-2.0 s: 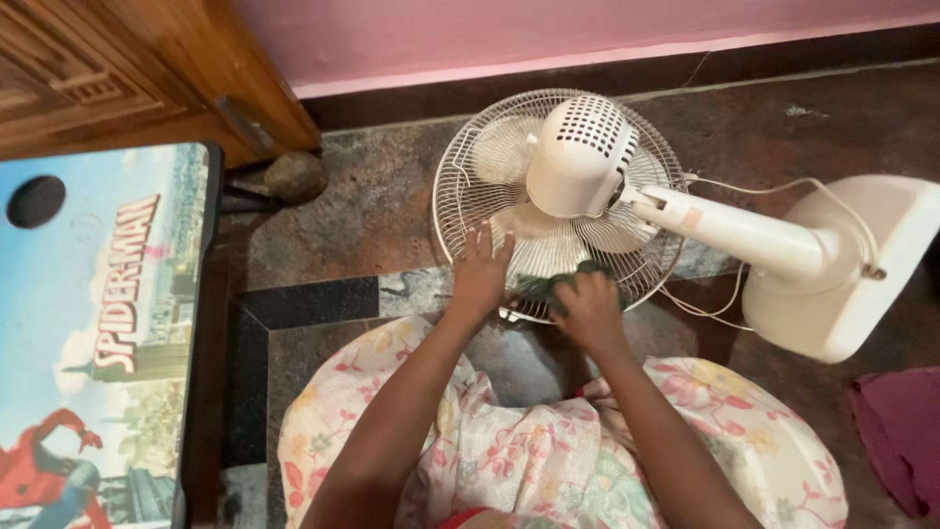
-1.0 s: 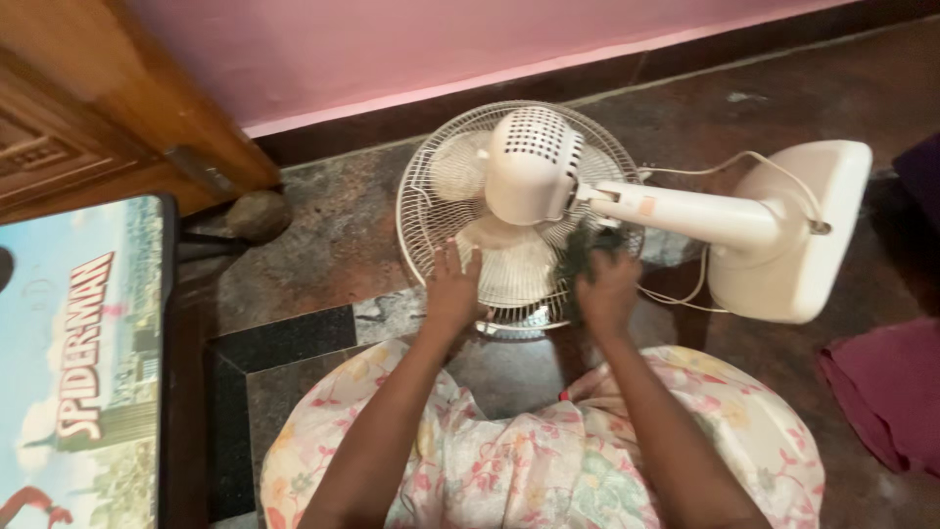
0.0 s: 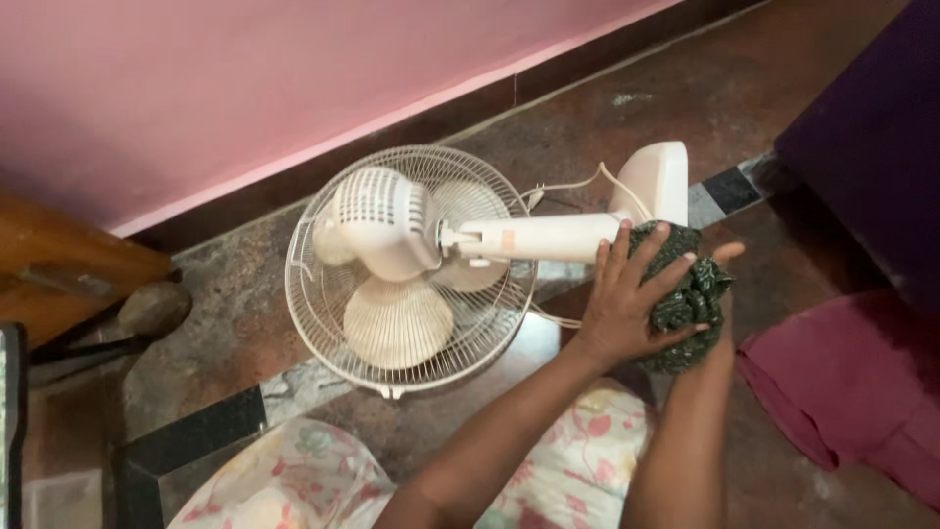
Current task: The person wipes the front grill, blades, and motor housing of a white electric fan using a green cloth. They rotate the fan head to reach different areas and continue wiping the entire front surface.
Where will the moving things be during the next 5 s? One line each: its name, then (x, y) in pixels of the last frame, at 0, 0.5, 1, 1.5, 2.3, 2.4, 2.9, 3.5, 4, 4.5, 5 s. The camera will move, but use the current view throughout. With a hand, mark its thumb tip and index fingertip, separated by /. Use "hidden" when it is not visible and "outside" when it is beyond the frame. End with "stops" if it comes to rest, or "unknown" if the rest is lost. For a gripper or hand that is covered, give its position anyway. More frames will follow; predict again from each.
white electric table fan: (448, 240) (457, 237) (464, 237) (451, 238) (448, 235) (450, 230) (451, 229) (454, 232) (457, 231) (455, 222) (445, 219)
dark green cloth: (684, 298) (701, 207) (527, 223) (523, 227) (522, 224) (525, 223) (590, 226) (640, 232) (598, 224) (626, 280) (640, 272)
left hand: (704, 327)/(695, 255) (704, 216)/(688, 160) (515, 205)/(508, 187) (521, 212)/(510, 190) (522, 205)/(504, 192) (520, 200)/(504, 190) (563, 243)/(581, 221) (613, 227)/(632, 187) (606, 243)/(548, 202) (646, 269)/(644, 267) (668, 275)/(638, 272)
right hand: (732, 246)/(673, 236) (693, 255)/(682, 245) (642, 270)/(679, 210) (651, 269)/(687, 216) (658, 269)/(696, 223) (654, 268)/(691, 220) (654, 266)/(688, 214) (652, 267)/(685, 204) (683, 233)/(707, 219) (705, 250)/(711, 222) (718, 243)/(716, 223)

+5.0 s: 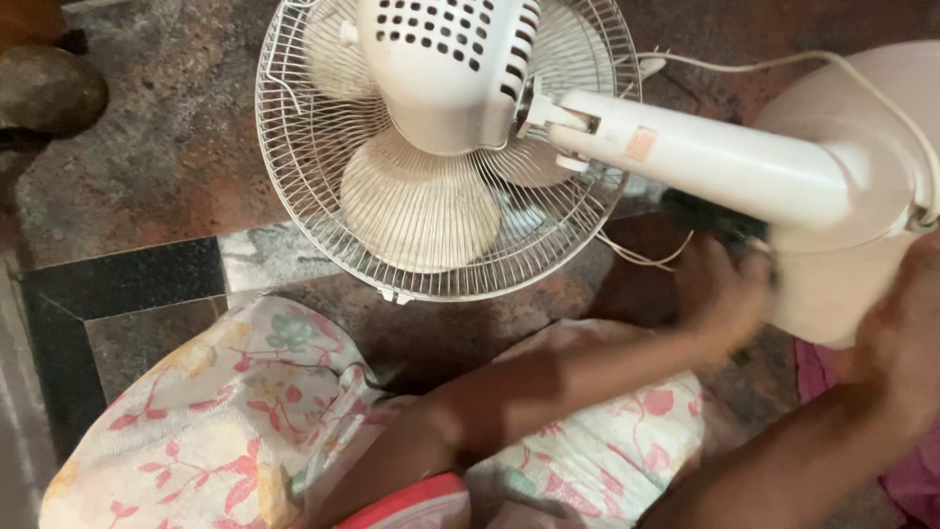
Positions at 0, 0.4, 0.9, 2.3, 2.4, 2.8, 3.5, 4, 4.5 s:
white electric table fan: (536, 112) (537, 113) (517, 125) (525, 116) (524, 116) (515, 126) (510, 122) (534, 134) (520, 139)
dark green cloth: (720, 235) (769, 284) outside (613, 47) (604, 47) (703, 84) (564, 79) (492, 212) (471, 271)
left hand: (762, 250)/(712, 232) (792, 281)/(750, 249) outside (621, 111)/(619, 72) (608, 105)/(610, 70) (683, 144)/(699, 119) (578, 133)/(580, 98) (487, 266)/(486, 221) (452, 255)/(488, 235)
right hand: outside/(915, 211) (925, 237)/(930, 197) (860, 217)/outside (871, 212)/outside (872, 209)/outside (864, 219)/outside (872, 216)/outside outside (463, 294)/(481, 214)

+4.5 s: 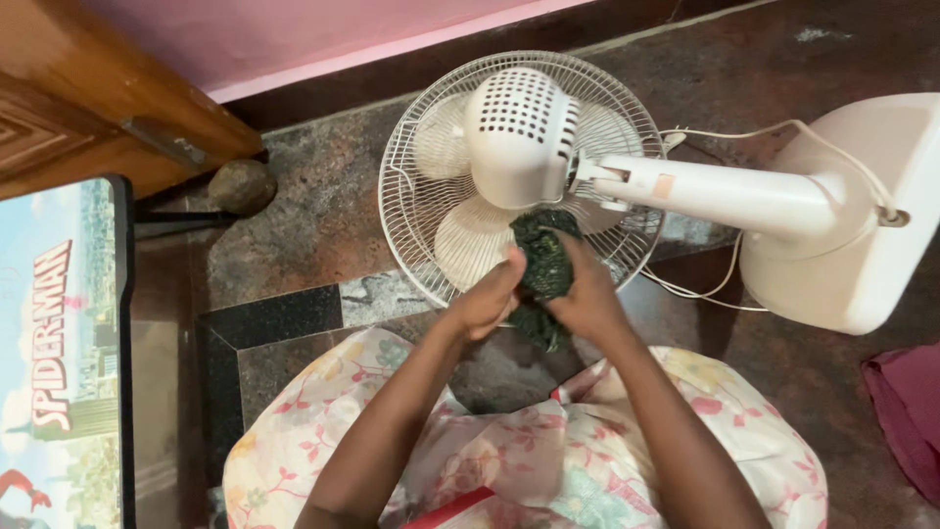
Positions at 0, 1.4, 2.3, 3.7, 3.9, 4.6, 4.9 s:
white electric table fan: (583, 170) (606, 163) (610, 166) (610, 172) (607, 170) (627, 164) (620, 172)
dark green cloth: (542, 272) (644, 231) (597, 228) (546, 249) (598, 227) (636, 225) (658, 218)
left hand: (529, 255)/(556, 247) (546, 294)/(510, 207) (544, 297)/(511, 209) (533, 282)/(508, 201) (545, 300)/(509, 211) (536, 331)/(527, 248) (549, 353)/(537, 274)
right hand: (535, 291)/(551, 228) (623, 247)/(647, 230) (593, 262)/(592, 236) (551, 294)/(533, 265) (601, 256)/(598, 221) (645, 254)/(641, 227) (667, 248)/(662, 230)

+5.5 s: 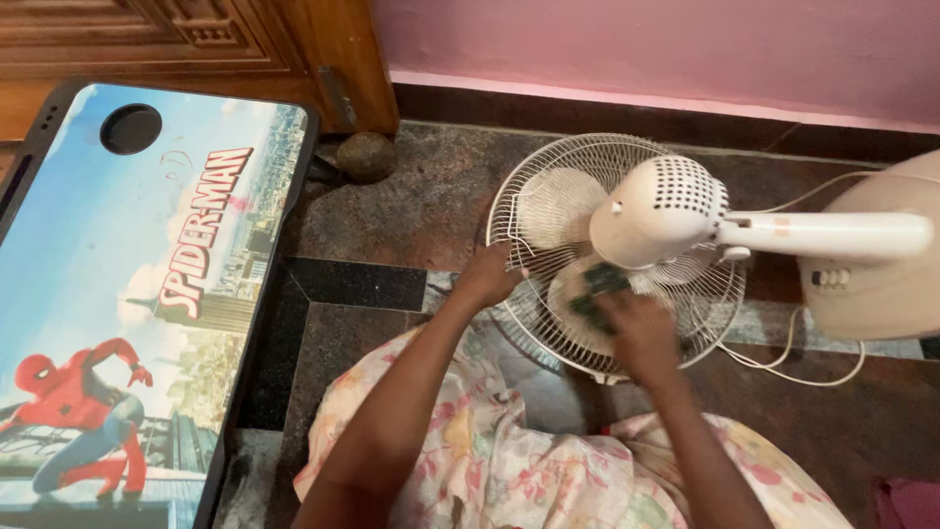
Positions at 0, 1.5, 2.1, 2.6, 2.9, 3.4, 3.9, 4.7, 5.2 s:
white electric table fan: (720, 231) (711, 220) (714, 212) (708, 213) (710, 212) (707, 206) (698, 216) (704, 218) (723, 233)
dark green cloth: (601, 294) (563, 229) (554, 215) (510, 201) (560, 202) (507, 183) (509, 260) (508, 204) (578, 246)
left hand: (525, 274)/(507, 246) (514, 274)/(509, 272) (527, 266)/(517, 270) (530, 266)/(519, 269) (534, 266)/(508, 270) (532, 267)/(513, 277) (497, 281)/(491, 278) (512, 256)/(515, 253) (534, 283)/(526, 269)
right hand: (628, 329)/(602, 297) (570, 251)/(555, 231) (569, 234)/(552, 214) (533, 214)/(511, 204) (570, 226)/(561, 207) (512, 199)/(501, 185) (528, 280)/(512, 268) (509, 221)/(506, 209) (591, 281)/(582, 260)

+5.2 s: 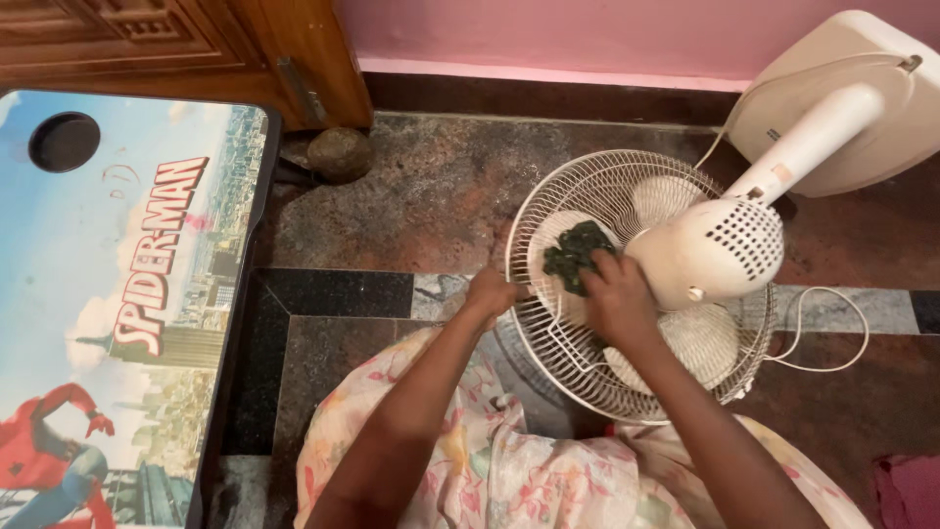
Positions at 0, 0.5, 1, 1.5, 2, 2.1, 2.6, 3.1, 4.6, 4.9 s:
white electric table fan: (730, 235) (741, 247) (752, 246) (739, 244) (742, 250) (740, 251) (746, 257) (752, 255) (769, 237) (745, 220)
dark green cloth: (576, 254) (599, 275) (545, 230) (596, 239) (556, 225) (566, 234) (619, 295) (563, 283) (583, 209) (636, 214)
left hand: (528, 290)/(518, 275) (532, 265)/(534, 264) (530, 273)/(534, 265) (532, 281)/(539, 264) (533, 282)/(540, 271) (533, 282)/(541, 269) (545, 270)/(541, 223) (578, 302)/(560, 241) (619, 224)/(593, 198) (662, 228)/(659, 210)
right hand: (591, 291)/(582, 270) (605, 317)/(599, 287) (550, 251)/(548, 239) (590, 275)/(588, 250) (567, 250)/(558, 237) (575, 260)/(567, 247) (623, 300)/(626, 295) (663, 298)/(665, 271) (726, 251)/(744, 233) (720, 242)/(738, 225)

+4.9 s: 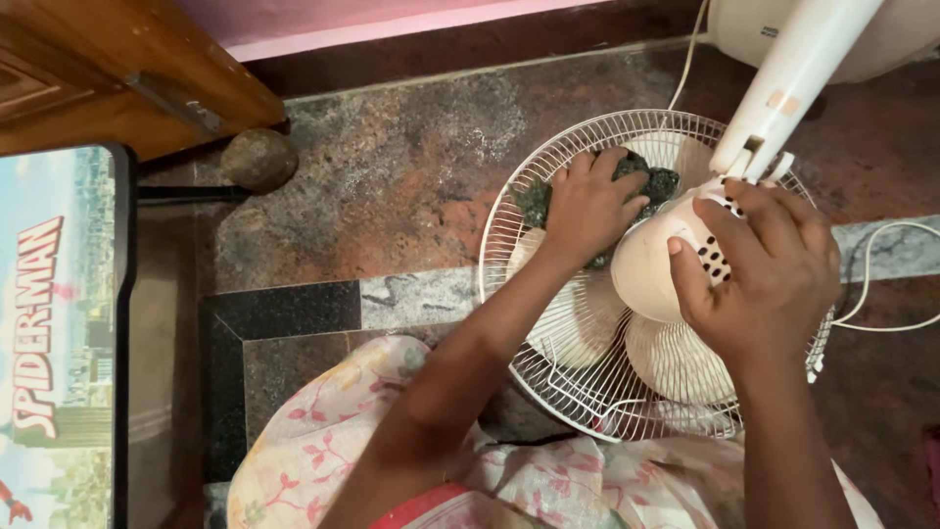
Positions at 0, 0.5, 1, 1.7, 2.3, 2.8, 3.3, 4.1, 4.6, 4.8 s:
white electric table fan: (720, 206) (737, 213) (727, 214) (722, 224) (707, 201) (719, 203) (720, 217) (728, 221) (733, 213) (730, 203)
dark green cloth: (609, 191) (559, 158) (605, 186) (610, 175) (615, 134) (623, 142) (636, 176) (624, 188) (556, 165) (547, 154)
left hand: (643, 205)/(638, 182) (596, 176)/(570, 157) (636, 215)/(635, 197) (639, 198)/(641, 188) (672, 130)/(671, 128) (662, 151)/(666, 149) (647, 199)/(657, 187) (635, 211)/(645, 206) (573, 163)/(561, 154) (561, 151)/(548, 146)
right hand: (686, 241)/(707, 216) (697, 244)/(714, 223) (689, 251)/(706, 228) (694, 253)/(711, 235) (689, 248)/(702, 225) (689, 245)/(706, 223) (707, 257)/(718, 235) (712, 253)/(723, 233) (704, 244)/(716, 224) (701, 240)/(714, 220)

